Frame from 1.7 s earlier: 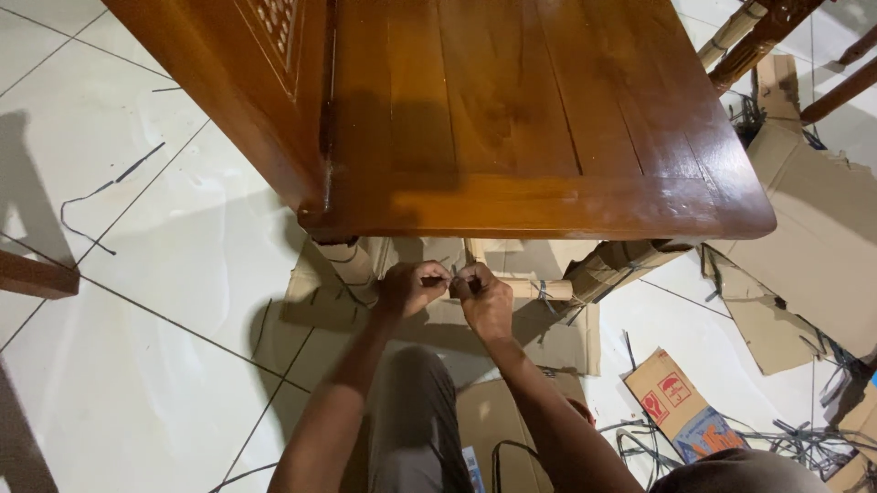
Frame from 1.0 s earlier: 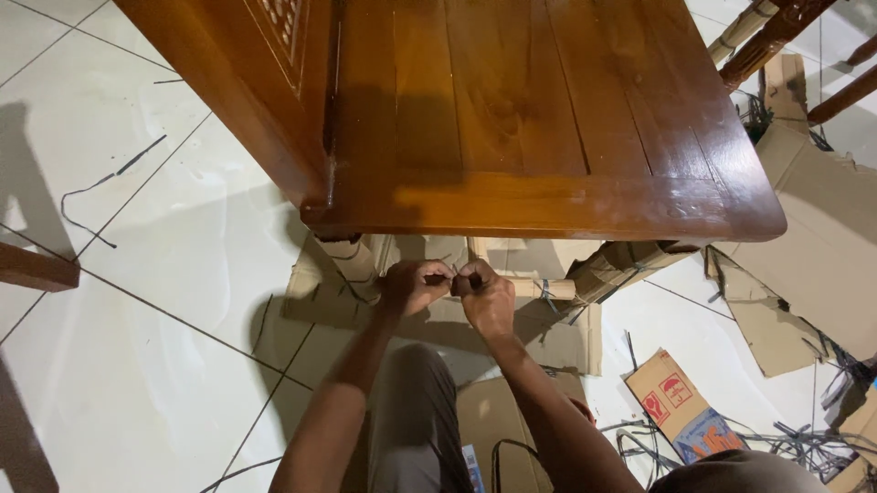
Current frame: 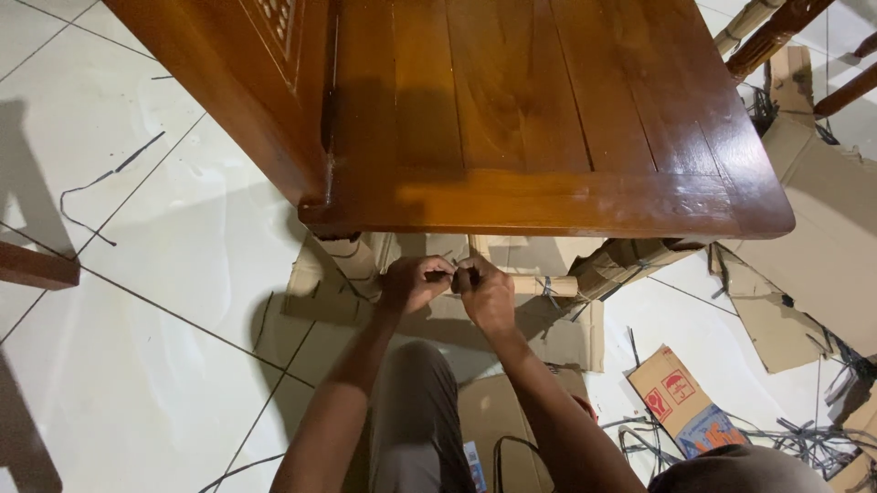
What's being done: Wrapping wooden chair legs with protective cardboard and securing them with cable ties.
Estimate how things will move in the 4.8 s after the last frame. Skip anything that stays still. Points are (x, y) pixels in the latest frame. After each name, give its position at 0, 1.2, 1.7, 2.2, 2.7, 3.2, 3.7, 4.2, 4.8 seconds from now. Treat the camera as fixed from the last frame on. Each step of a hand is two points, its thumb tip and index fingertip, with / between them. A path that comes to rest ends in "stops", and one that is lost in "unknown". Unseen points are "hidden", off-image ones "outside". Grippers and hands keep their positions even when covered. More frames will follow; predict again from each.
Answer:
left hand: (450, 281)/(452, 272) (444, 267)/(439, 266) (438, 259)/(430, 262) (438, 262)/(428, 264) (443, 261)/(433, 263) (444, 260)/(432, 264) (450, 267)/(442, 266) (443, 269)/(436, 269) (441, 264)/(432, 267)
right hand: (462, 269)/(460, 269) (451, 279)/(447, 277) (451, 301)/(447, 306) (453, 297)/(450, 296) (441, 298)/(448, 298) (442, 298)/(445, 306) (452, 280)/(447, 284) (455, 301)/(439, 294) (448, 308)/(443, 289)

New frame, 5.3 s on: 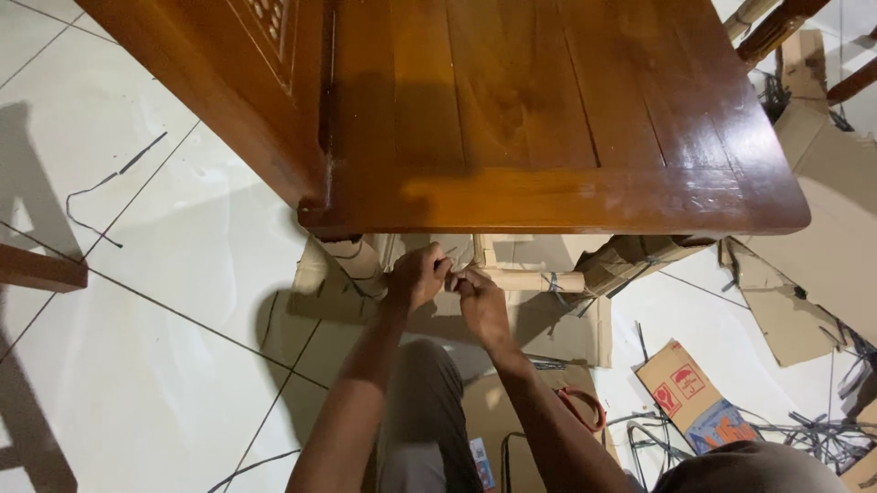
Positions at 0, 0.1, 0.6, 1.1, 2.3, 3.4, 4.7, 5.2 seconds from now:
right hand: (461, 282)/(447, 287) (459, 287)/(446, 292) (466, 303)/(462, 291) (453, 283)/(451, 282) (457, 282)/(456, 284) (458, 272)/(467, 268) (459, 277)/(463, 277) (456, 275)/(457, 273)

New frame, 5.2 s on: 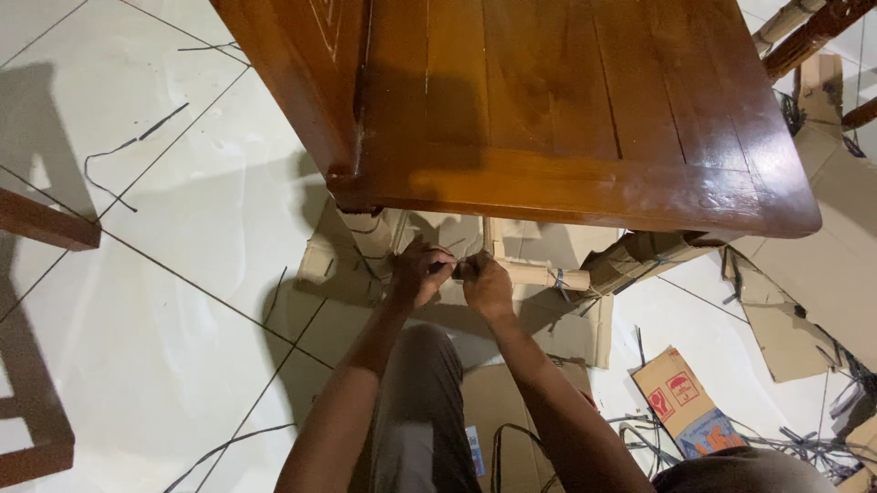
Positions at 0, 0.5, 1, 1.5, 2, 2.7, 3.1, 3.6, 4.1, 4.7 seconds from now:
long black tie string: hidden hidden hidden hidden hidden hidden hidden hidden (643, 431) (631, 356)
left hand: (453, 266)/(453, 265) (450, 264)/(451, 260) (451, 261)/(448, 257) (449, 265)/(450, 258) (464, 288)/(458, 260) (474, 300)/(463, 260) (544, 373)/(552, 350) (555, 406)/(561, 403) (573, 418)/(580, 419) (591, 386)/(592, 373)
right hand: (463, 264)/(464, 263) (464, 271)/(469, 273) (458, 288)/(464, 281) (462, 286)/(464, 289) (489, 340)/(492, 340) (519, 379)/(526, 380) (522, 381)/(526, 379) (553, 398)/(556, 395) (657, 446)/(654, 446) (629, 377)/(633, 365)

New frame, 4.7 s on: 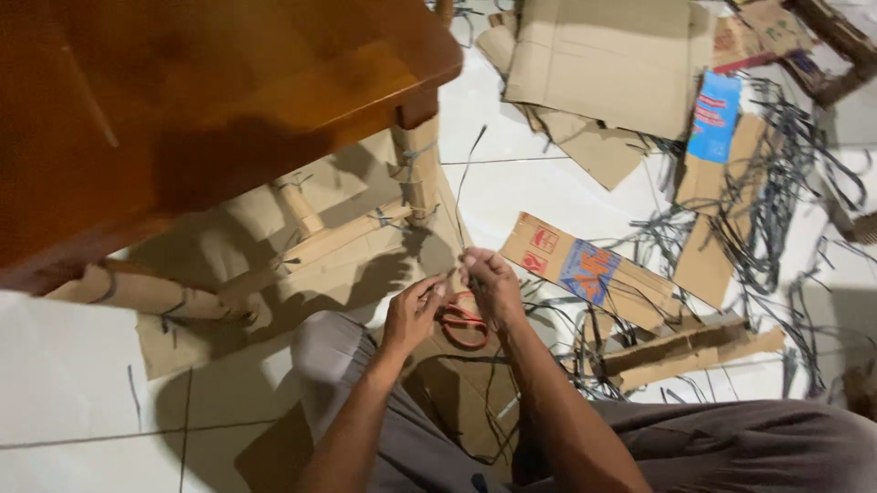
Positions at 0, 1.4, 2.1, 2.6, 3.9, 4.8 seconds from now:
long black tie string: (463, 244) (383, 280) (352, 251) (351, 244) (342, 241) (342, 236)
left hand: (441, 289)/(442, 277) (342, 248)/(330, 228) (342, 247)/(330, 226) (339, 237)/(332, 224) (336, 233)/(334, 232) (342, 241)/(338, 237)
right hand: (469, 262)/(470, 250) (383, 295)/(389, 292) (350, 246)/(347, 244) (351, 250)/(351, 245) (353, 262)/(352, 261) (342, 247)/(344, 245)

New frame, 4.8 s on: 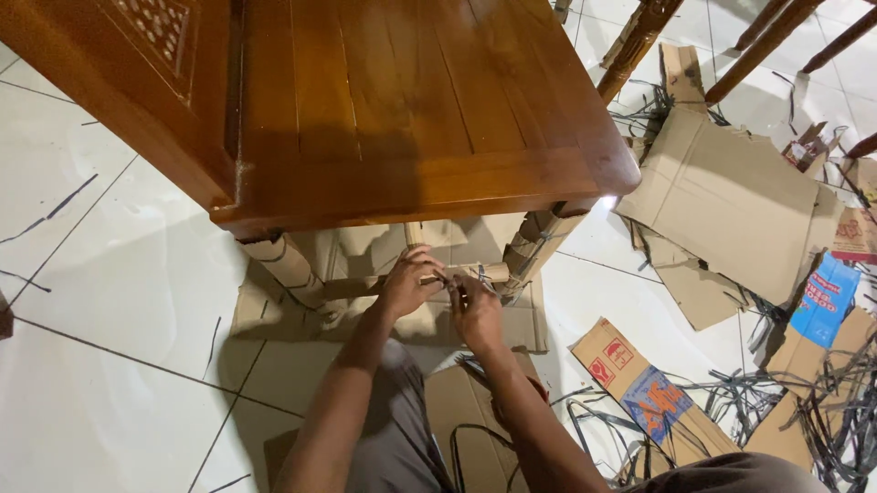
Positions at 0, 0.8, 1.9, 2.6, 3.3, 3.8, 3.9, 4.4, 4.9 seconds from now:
left hand: (444, 284)/(442, 279) (443, 274)/(443, 264) (425, 251)/(421, 251) (438, 246)/(437, 246) (435, 241)/(435, 240) (429, 264)/(430, 265) (430, 265)/(430, 265) (432, 261)/(437, 261) (438, 279)/(440, 275)
right hand: (451, 291)/(452, 290) (448, 278)/(449, 289) (446, 304)/(443, 313) (449, 313)/(443, 297) (449, 313)/(441, 313) (453, 309)/(450, 296) (451, 302)/(448, 287) (437, 282)/(439, 289) (450, 282)/(450, 290)

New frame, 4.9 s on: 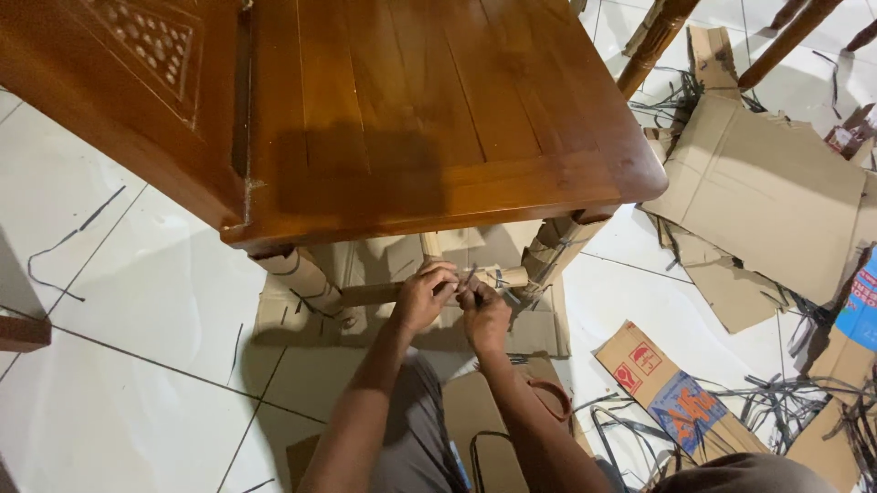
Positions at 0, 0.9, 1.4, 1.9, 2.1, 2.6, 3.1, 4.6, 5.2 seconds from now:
left hand: (454, 285)/(455, 281) (454, 283)/(452, 281) (451, 287)/(453, 284) (454, 285)/(454, 282) (455, 285)/(454, 282) (453, 286)/(455, 283) (456, 286)/(457, 286) (446, 285)/(446, 284) (434, 288)/(449, 284)
right hand: (466, 288)/(466, 295) (461, 290)/(465, 292) (463, 292)/(465, 293) (462, 292)/(461, 293) (465, 291)/(461, 292) (463, 291)/(461, 291) (463, 294)/(463, 294) (460, 301)/(461, 305) (461, 306)/(456, 309)

